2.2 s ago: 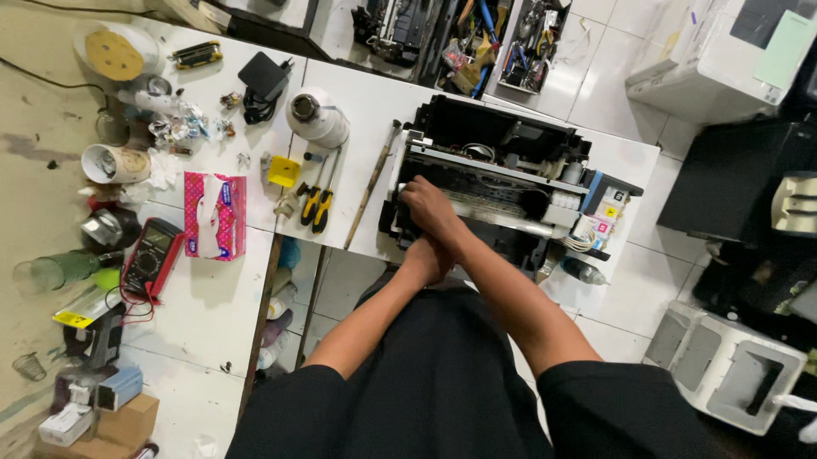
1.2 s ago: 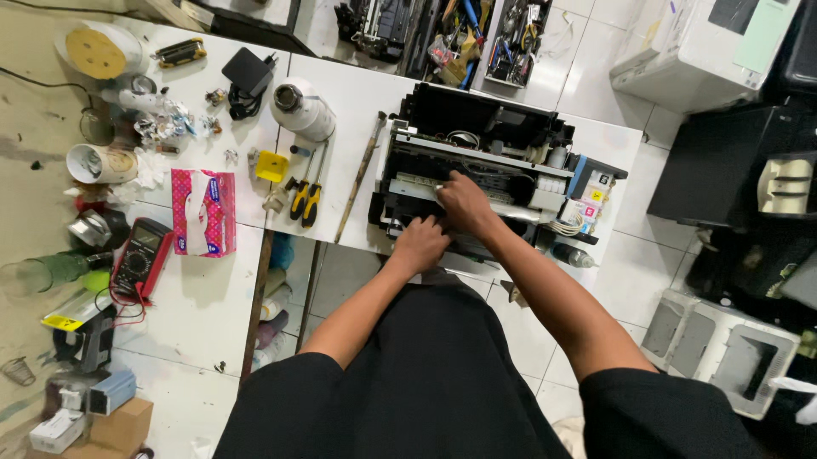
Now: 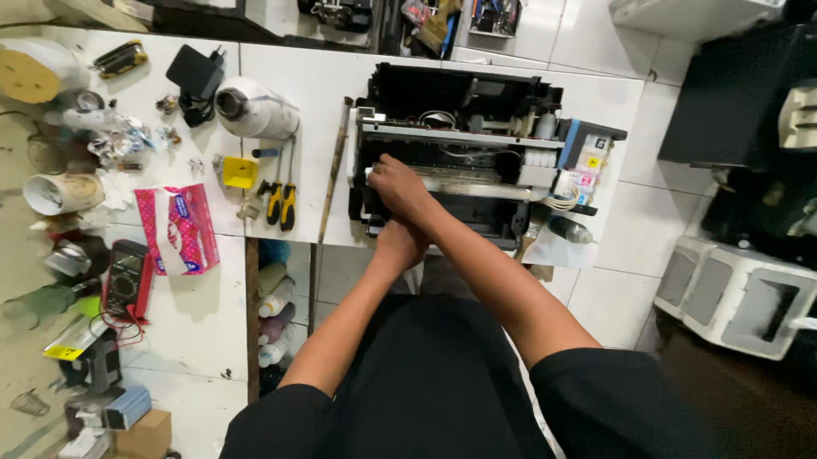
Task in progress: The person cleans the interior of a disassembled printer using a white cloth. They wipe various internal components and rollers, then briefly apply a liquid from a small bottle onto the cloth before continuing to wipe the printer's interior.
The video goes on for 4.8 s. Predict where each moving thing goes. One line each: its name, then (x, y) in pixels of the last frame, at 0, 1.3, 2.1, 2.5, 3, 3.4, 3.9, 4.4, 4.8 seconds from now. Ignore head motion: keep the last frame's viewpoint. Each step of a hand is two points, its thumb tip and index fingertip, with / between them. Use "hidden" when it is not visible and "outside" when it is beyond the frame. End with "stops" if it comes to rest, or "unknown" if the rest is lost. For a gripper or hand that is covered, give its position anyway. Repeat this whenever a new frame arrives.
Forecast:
white cloth: (370, 172) (539, 194) (475, 249) (478, 237) (506, 218) (504, 209) (472, 189) (471, 198) (472, 210)
flat ribbon of ink tubes: (492, 190) (492, 190) (492, 190) (492, 190) (492, 190) (477, 186) (460, 185) stops
left hand: (420, 235)/(416, 241) (423, 239)/(440, 224) (472, 256)/(473, 241) (478, 244)/(479, 235) (441, 206)/(449, 173) (452, 185)/(456, 170) (444, 194)/(449, 177) (436, 199)/(441, 181) (444, 193)/(442, 183)
right hand: (374, 184)/(377, 186) (532, 206)/(543, 196) (472, 250)/(481, 237) (481, 239)/(480, 228) (501, 224)/(508, 216) (503, 217)/(511, 209) (470, 200)/(470, 200) (470, 205)/(467, 202) (476, 213)/(477, 206)

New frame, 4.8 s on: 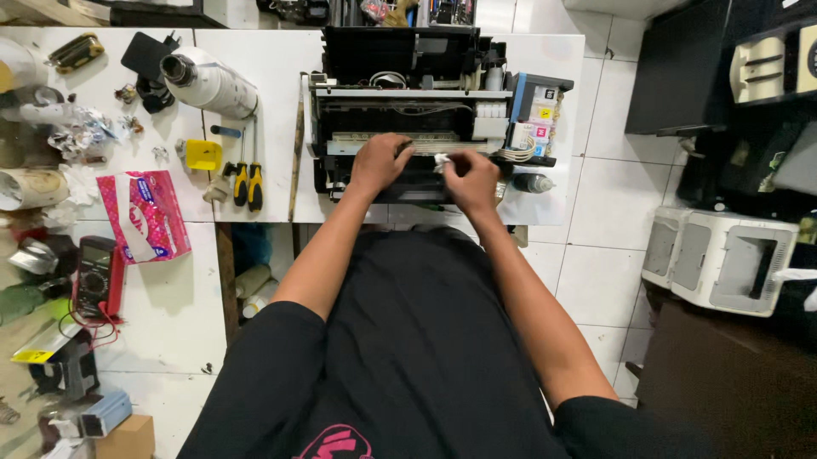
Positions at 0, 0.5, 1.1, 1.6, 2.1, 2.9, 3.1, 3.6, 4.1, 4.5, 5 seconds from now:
white cloth: (442, 162) (493, 114) (487, 104) (490, 101) (493, 102) (486, 105) (476, 109) (462, 113) (471, 109) stops
left hand: (413, 150)/(411, 141) (407, 184)/(407, 173) (404, 186)/(405, 180) (406, 183)/(404, 179) (409, 183)/(405, 185) (404, 188)/(400, 190) stops
right hand: (446, 164)/(446, 157) (490, 120)/(487, 119) (484, 118)/(479, 116) (490, 114)/(484, 115) (498, 116)/(486, 119) (486, 118)/(476, 116) (474, 119)/(468, 116) (464, 120)/(455, 118) (472, 117)/(465, 113) (473, 113)/(465, 109) (474, 114)/(471, 110)

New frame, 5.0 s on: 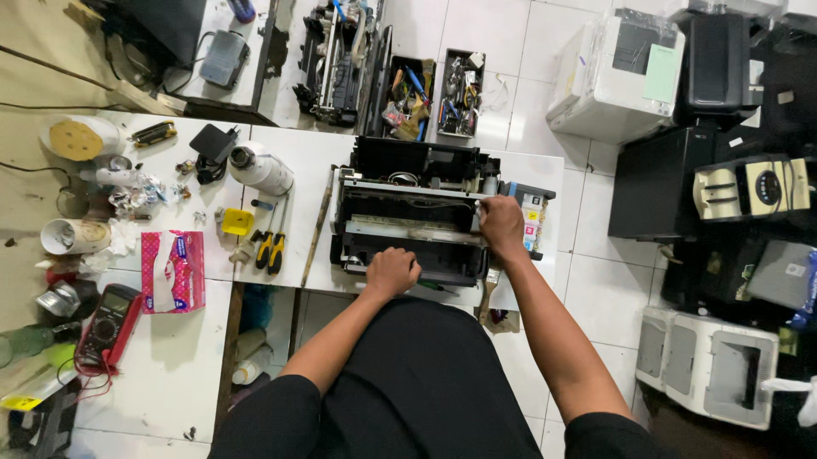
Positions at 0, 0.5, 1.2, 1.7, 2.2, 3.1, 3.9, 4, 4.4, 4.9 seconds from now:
white cloth: (481, 204) (490, 207) (473, 207) (484, 202) (495, 204) (480, 222) (459, 234) (466, 238) (457, 248) (453, 243)
left hand: (414, 265)/(410, 266) (413, 267)/(410, 267) (414, 268)/(409, 267) (414, 267)/(410, 267) (415, 265)/(414, 265) (440, 206)/(438, 198) (449, 228)/(450, 206) (460, 237)/(460, 212) (451, 241)/(456, 226) (452, 241)/(448, 224)
right hand: (481, 208)/(479, 204) (489, 211)/(488, 210) (472, 214)/(470, 213) (482, 209)/(481, 204) (493, 209)/(492, 205) (490, 226)/(491, 216) (477, 235)/(478, 231) (476, 235)/(479, 230) (452, 244)/(456, 237) (453, 244)/(456, 235)

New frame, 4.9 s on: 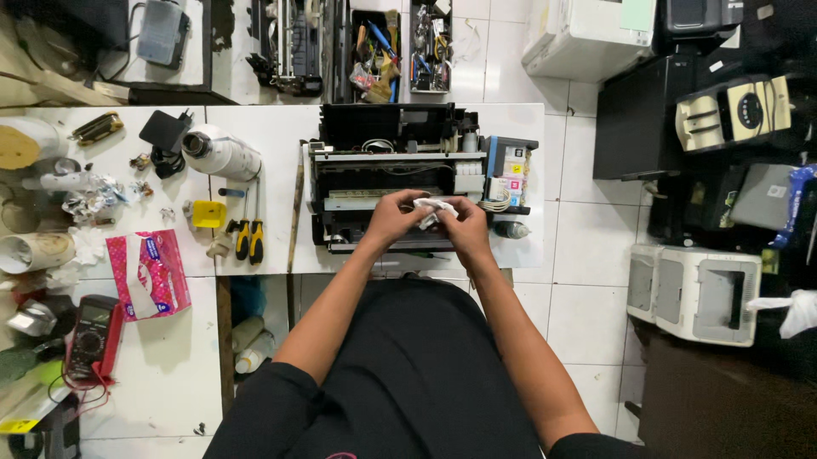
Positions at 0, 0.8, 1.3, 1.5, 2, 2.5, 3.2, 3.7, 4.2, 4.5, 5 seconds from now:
white cloth: (433, 210) (419, 212) (425, 219) (422, 220) (424, 220) (409, 222) (420, 221) (424, 223) (417, 229) (420, 227) (412, 227)
left hand: (431, 209)/(425, 191) (422, 210)/(419, 191) (431, 222)/(425, 195) (432, 227)/(419, 208) (425, 229)/(413, 201) (411, 223)/(404, 216) (415, 226)/(412, 211) (409, 214)/(408, 205) (413, 205)/(412, 201) (420, 225)/(408, 201) (415, 211)/(410, 204)
right hand: (433, 212)/(435, 202) (424, 218)/(429, 209) (440, 211)/(439, 207) (438, 215)/(438, 210) (445, 217)/(444, 211) (439, 214)/(437, 203) (436, 222)/(436, 215) (445, 224)/(442, 210) (445, 236)/(430, 234) (450, 235)/(436, 219) (421, 231)/(423, 222)

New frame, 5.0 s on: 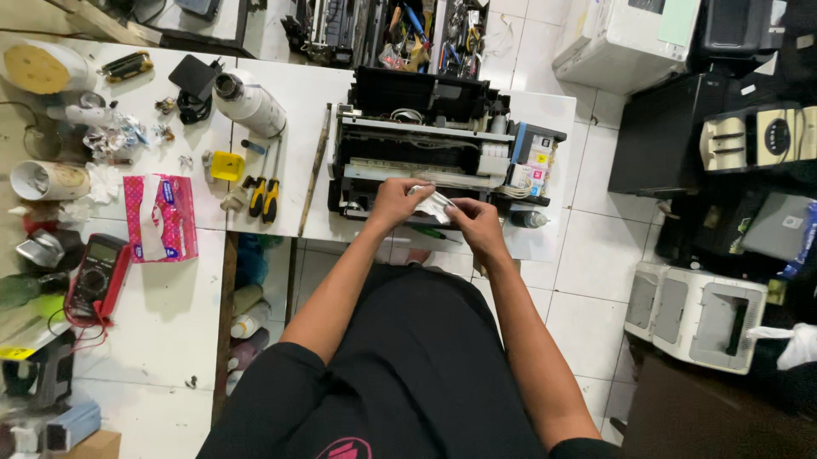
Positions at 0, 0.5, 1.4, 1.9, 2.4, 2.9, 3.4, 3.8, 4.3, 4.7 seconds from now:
white cloth: (433, 204) (445, 202) (448, 205) (446, 193) (448, 194) (444, 200) (430, 203) (428, 207) (441, 206) (441, 200)
left hand: (438, 188)/(432, 181) (430, 188)/(431, 186) (444, 200)/(438, 188) (442, 181)/(443, 174) (443, 174)/(445, 173) (437, 186)/(435, 179) (421, 191)/(421, 188) (421, 194)/(416, 193) (434, 193)/(431, 189) (432, 196)/(427, 186)
right hand: (442, 208)/(444, 201) (462, 203)/(469, 191) (467, 201)/(475, 191) (461, 194)/(464, 190) (461, 197)/(465, 192) (460, 198)/(460, 193) (566, 248)/(517, 236) (774, 387)/(690, 324) (470, 205)/(484, 186) (447, 203)/(451, 201)

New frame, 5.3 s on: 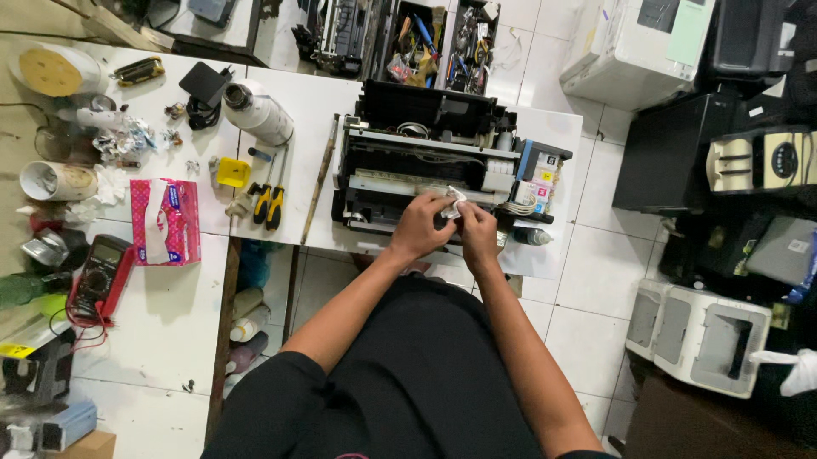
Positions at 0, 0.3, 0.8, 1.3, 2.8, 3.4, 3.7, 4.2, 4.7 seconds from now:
small dark bottle: (532, 236) (532, 236) (532, 236) (532, 236) (453, 227) (464, 225) (453, 221) (464, 222) (462, 225)
left hand: (453, 220)/(456, 201) (438, 195)/(435, 180) (447, 205)/(441, 195) (445, 206)/(438, 200) (447, 189)/(443, 183) (451, 193)/(447, 189) (443, 184)/(439, 180) (452, 188)/(450, 185) (448, 189)/(446, 187)
right hand: (456, 203)/(449, 209) (455, 202)/(456, 198) (448, 213)/(456, 209) (443, 213)/(449, 209) (439, 235)/(455, 226) (448, 236)/(464, 234) (439, 229)/(451, 224) (451, 231)/(463, 225) (449, 234)/(462, 228)

